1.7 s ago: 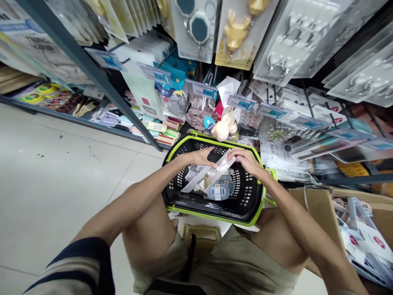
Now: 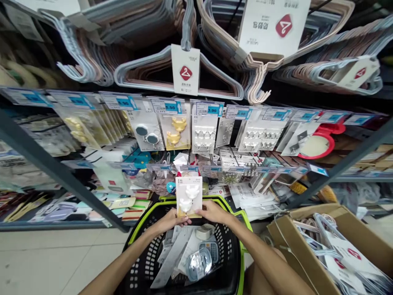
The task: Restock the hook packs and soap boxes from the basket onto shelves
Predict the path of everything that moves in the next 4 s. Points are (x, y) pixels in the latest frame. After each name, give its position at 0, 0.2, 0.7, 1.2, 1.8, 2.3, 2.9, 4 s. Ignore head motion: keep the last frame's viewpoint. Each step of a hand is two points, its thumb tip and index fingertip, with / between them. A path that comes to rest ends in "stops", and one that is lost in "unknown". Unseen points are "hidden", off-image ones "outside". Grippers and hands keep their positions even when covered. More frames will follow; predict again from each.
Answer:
white cat-shaped hook pack: (189, 197) (189, 196) (193, 197) (189, 187) (184, 144) (185, 132) (185, 130) (178, 131)
left hand: (190, 219)/(191, 221) (190, 220)/(190, 222) (189, 218)/(189, 220) (177, 215)/(179, 217) (164, 167)/(169, 170) (160, 156)/(166, 159) (165, 152)/(167, 157) (155, 117)/(158, 125)
right hand: (197, 212)/(196, 214) (197, 215)/(196, 213) (195, 214)/(192, 215) (189, 208)/(191, 210) (181, 165)/(183, 169) (177, 154)/(180, 157) (180, 151)/(182, 155) (183, 127)/(183, 133)

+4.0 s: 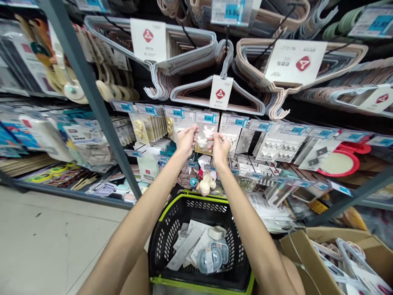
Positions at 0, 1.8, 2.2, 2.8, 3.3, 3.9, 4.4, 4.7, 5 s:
blue octagonal hook pack: hidden hidden hidden (200, 232) (204, 229) (202, 210) (197, 199) (203, 188) (205, 186)
left hand: (197, 124)/(197, 130) (187, 224)/(185, 219) (186, 223)/(185, 219) (184, 224)/(184, 221) (191, 204)/(188, 209) (194, 217)/(195, 218) (191, 208)/(193, 209) (193, 204)/(197, 203) (199, 204)/(199, 206)
right hand: (217, 132)/(215, 137) (192, 246)/(195, 240) (199, 249)/(204, 235) (194, 240)/(194, 233) (203, 213)/(204, 214) (208, 200)/(213, 199) (200, 208)/(198, 205) (204, 201)/(203, 197) (206, 198)/(205, 194)

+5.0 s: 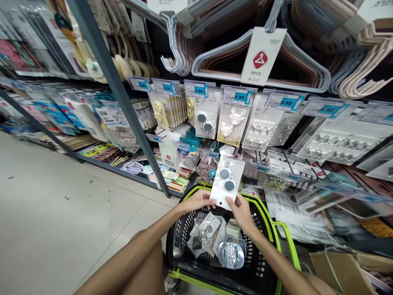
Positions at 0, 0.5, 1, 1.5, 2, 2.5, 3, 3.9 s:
blue octagonal hook pack: (227, 182) (227, 182) (211, 211) (212, 201) (222, 180) (211, 148) (197, 119) (202, 115)
left hand: (219, 203)/(219, 203) (215, 195)/(216, 196) (213, 195)/(208, 201) (206, 182)/(206, 179) (212, 192)/(211, 194) (196, 161)/(197, 156) (185, 137)/(184, 128) (191, 142)/(193, 136)
right hand: (227, 197)/(226, 191) (242, 187)/(245, 178) (224, 211)/(220, 212) (221, 207)/(218, 204) (228, 194)/(225, 190) (216, 161)/(215, 161) (204, 129)/(206, 130) (210, 126)/(212, 131)

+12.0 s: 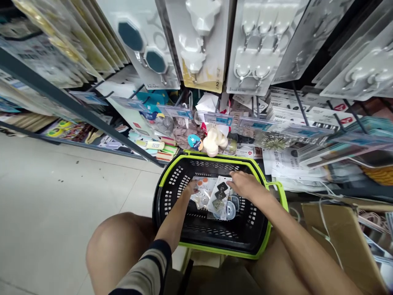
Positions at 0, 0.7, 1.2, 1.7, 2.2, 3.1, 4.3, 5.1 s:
orange octagonal hook pack: (201, 184) (205, 184) (197, 161) (207, 175) (194, 167) (198, 162) (164, 105) (93, 16)
left hand: (198, 179)/(198, 182) (197, 183)/(195, 180) (166, 164)/(165, 161) (182, 167)/(189, 166) (186, 161)/(189, 162) (193, 172)/(195, 170) (146, 130)/(155, 125) (86, 64)/(103, 57)
right hand: (228, 181)/(230, 177) (220, 187)/(222, 184) (212, 177)/(208, 168) (214, 161)/(212, 161) (201, 173)/(199, 168) (204, 169)/(202, 165) (178, 133)/(185, 132) (113, 55)/(139, 65)

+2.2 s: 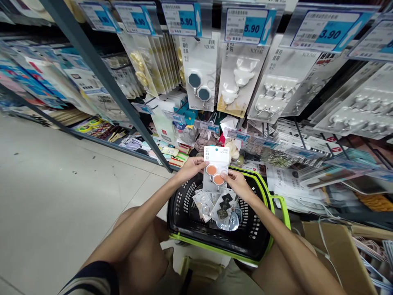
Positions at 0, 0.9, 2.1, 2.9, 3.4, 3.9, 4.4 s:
orange octagonal hook pack: (216, 170) (219, 166) (209, 123) (187, 76) (191, 76) (199, 77) (197, 77)
left hand: (212, 163)/(211, 165) (215, 173)/(214, 173) (195, 137)/(197, 135) (175, 97)/(177, 91) (178, 98)/(181, 93) (187, 109)/(187, 98) (195, 110)/(186, 87)
right hand: (222, 174)/(217, 172) (224, 172)/(221, 170) (215, 141)/(216, 142) (195, 95)/(200, 99) (198, 96)/(203, 101) (204, 97)/(207, 104) (204, 95)/(207, 107)

